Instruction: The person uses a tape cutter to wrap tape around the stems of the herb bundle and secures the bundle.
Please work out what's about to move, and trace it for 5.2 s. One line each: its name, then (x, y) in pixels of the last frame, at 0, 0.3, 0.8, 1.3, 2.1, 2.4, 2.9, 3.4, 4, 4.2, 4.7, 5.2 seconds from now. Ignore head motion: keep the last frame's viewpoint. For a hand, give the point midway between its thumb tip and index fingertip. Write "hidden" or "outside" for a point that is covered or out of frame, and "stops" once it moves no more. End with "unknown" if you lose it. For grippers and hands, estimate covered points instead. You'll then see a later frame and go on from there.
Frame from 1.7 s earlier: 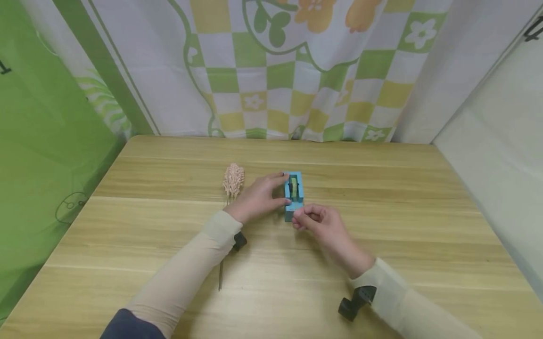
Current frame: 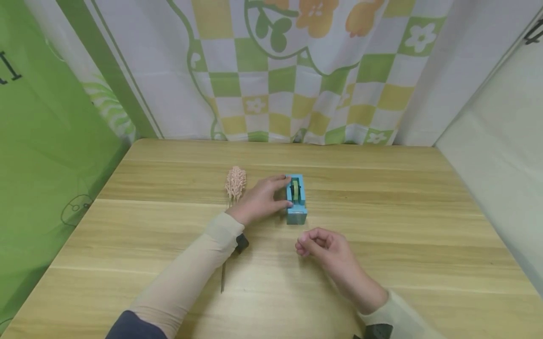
pink dried herb bundle: (235, 198) (235, 198) (235, 198) (235, 198) (235, 198) (235, 198) (235, 198) (235, 198) (234, 204) (234, 204) (237, 202) (242, 185)
strip of clear tape: (299, 225) (299, 227) (299, 229) (300, 231) (300, 239) (301, 241) stops
right hand: (302, 239) (302, 243) (304, 248) (304, 254) (302, 268) stops

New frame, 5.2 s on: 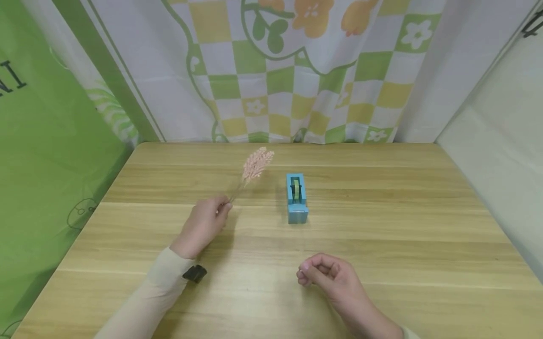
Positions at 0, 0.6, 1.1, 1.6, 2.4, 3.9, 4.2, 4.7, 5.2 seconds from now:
pink dried herb bundle: (243, 186) (246, 183) (243, 197) (232, 225) (258, 249) (330, 241) (334, 243) stops
left hand: (236, 208) (233, 203) (224, 218) (208, 242) (231, 257) (300, 246) (302, 247) stops

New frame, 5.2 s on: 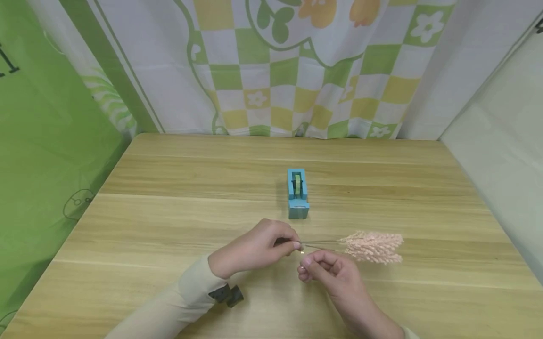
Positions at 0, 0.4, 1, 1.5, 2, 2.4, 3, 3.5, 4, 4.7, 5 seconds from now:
pink dried herb bundle: (338, 245) (337, 245) (334, 248) (333, 249) (334, 249) (335, 249) (336, 245) (336, 241) (336, 240) (366, 243) (367, 245)
strip of clear tape: (302, 248) (302, 243) (301, 245) (301, 245) (302, 245) (302, 244) (303, 242) (303, 239) stops
right hand: (304, 263) (304, 260) (303, 254) (303, 257) (304, 257) (303, 258) (304, 258) (304, 260) (307, 256) (306, 235) (308, 236)

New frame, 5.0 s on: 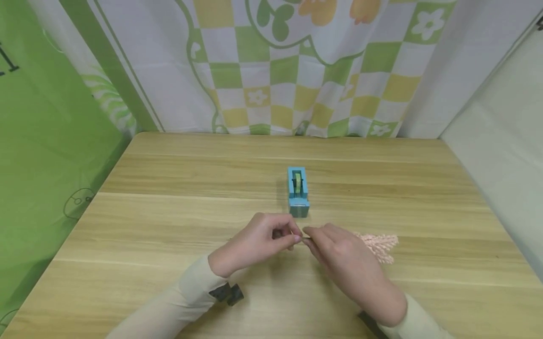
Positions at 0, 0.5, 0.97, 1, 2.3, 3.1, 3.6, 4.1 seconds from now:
pink dried herb bundle: (367, 245) (363, 241) (361, 235) (361, 235) (370, 238) stops
right hand: (308, 236) (312, 240) (311, 238) (311, 238) (318, 242) (315, 242) (315, 242) (311, 239)

